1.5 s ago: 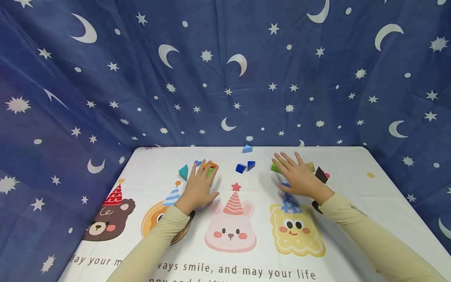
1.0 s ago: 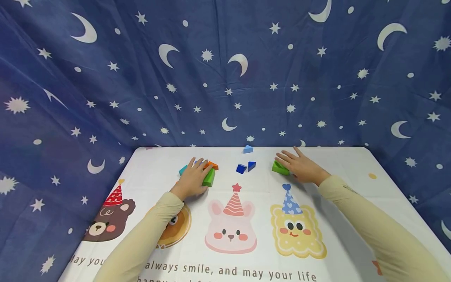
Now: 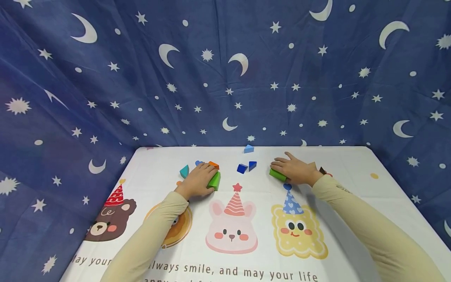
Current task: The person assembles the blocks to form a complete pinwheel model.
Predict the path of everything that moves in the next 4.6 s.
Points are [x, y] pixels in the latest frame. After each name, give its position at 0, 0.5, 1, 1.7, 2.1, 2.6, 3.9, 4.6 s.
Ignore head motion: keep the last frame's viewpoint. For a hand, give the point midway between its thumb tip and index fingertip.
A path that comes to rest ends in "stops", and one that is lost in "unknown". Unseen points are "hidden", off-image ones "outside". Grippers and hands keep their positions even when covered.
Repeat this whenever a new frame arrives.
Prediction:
green wooden block: [215, 181] [228, 192] [239, 204] [246, 205] [248, 205] [249, 206] [249, 206] [251, 212]
green wooden block: [278, 175] [273, 179] [263, 184] [254, 187] [252, 188] [249, 187] [248, 187] [249, 192]
left hand: [216, 180] [229, 192] [240, 203] [242, 205] [244, 204] [243, 206] [244, 207] [244, 213]
right hand: [277, 174] [270, 179] [259, 184] [256, 187] [254, 188] [251, 189] [250, 189] [252, 193]

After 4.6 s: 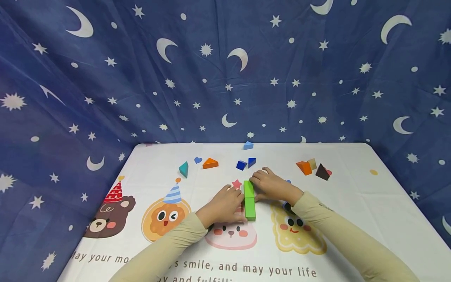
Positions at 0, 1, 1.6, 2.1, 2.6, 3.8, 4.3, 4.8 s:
small blue triangle block: [252, 162] [252, 162] [252, 162] [251, 163] [251, 173] [248, 177] stops
right hand: [251, 190] [251, 190] [256, 176] [252, 162] [252, 168] [248, 176] stops

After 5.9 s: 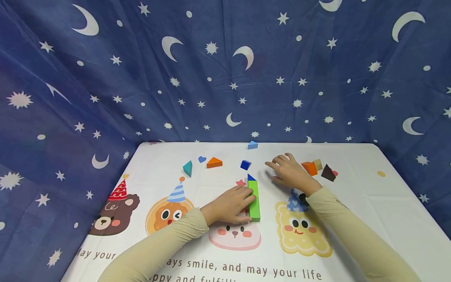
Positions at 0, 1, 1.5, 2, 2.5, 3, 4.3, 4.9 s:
orange triangle block: [310, 168] [308, 166] [302, 168] [301, 169] [285, 171] [271, 173] [257, 176] [256, 176]
right hand: [268, 172] [309, 168] [301, 171] [301, 170] [286, 172] [272, 173] [254, 178] [252, 178]

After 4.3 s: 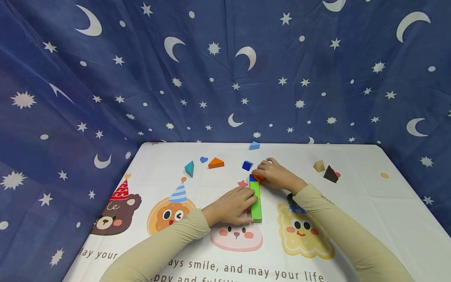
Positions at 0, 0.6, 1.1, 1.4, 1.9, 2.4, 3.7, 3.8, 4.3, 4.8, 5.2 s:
small blue triangle block: [247, 165] [247, 165] [247, 165] [247, 165] [247, 165] [247, 166] [259, 167] [259, 168] [259, 168] [253, 171] [254, 171]

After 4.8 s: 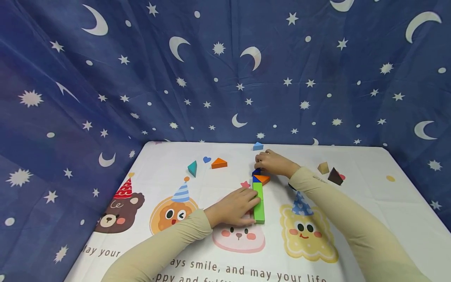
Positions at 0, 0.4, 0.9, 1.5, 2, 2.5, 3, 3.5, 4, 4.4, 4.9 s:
right hand: [258, 170] [258, 171] [258, 172] [258, 172] [259, 172] [258, 172] [262, 170] [283, 169] [318, 174] [333, 176] [332, 172]

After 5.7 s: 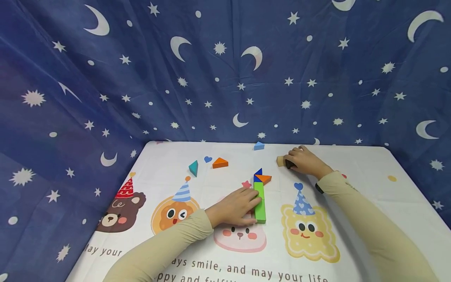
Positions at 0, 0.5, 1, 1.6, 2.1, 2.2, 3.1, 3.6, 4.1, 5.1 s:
dark brown triangle block: [290, 164] [271, 161] [273, 158] [277, 156] [269, 162] [268, 164] [261, 166] [257, 167] stops
plain wooden cube: [280, 161] [264, 158] [262, 158] [262, 158] [258, 159] [257, 159] [254, 158] stops
right hand: [288, 164] [270, 161] [272, 158] [278, 158] [273, 163] [271, 163] [261, 163] [257, 164] stops

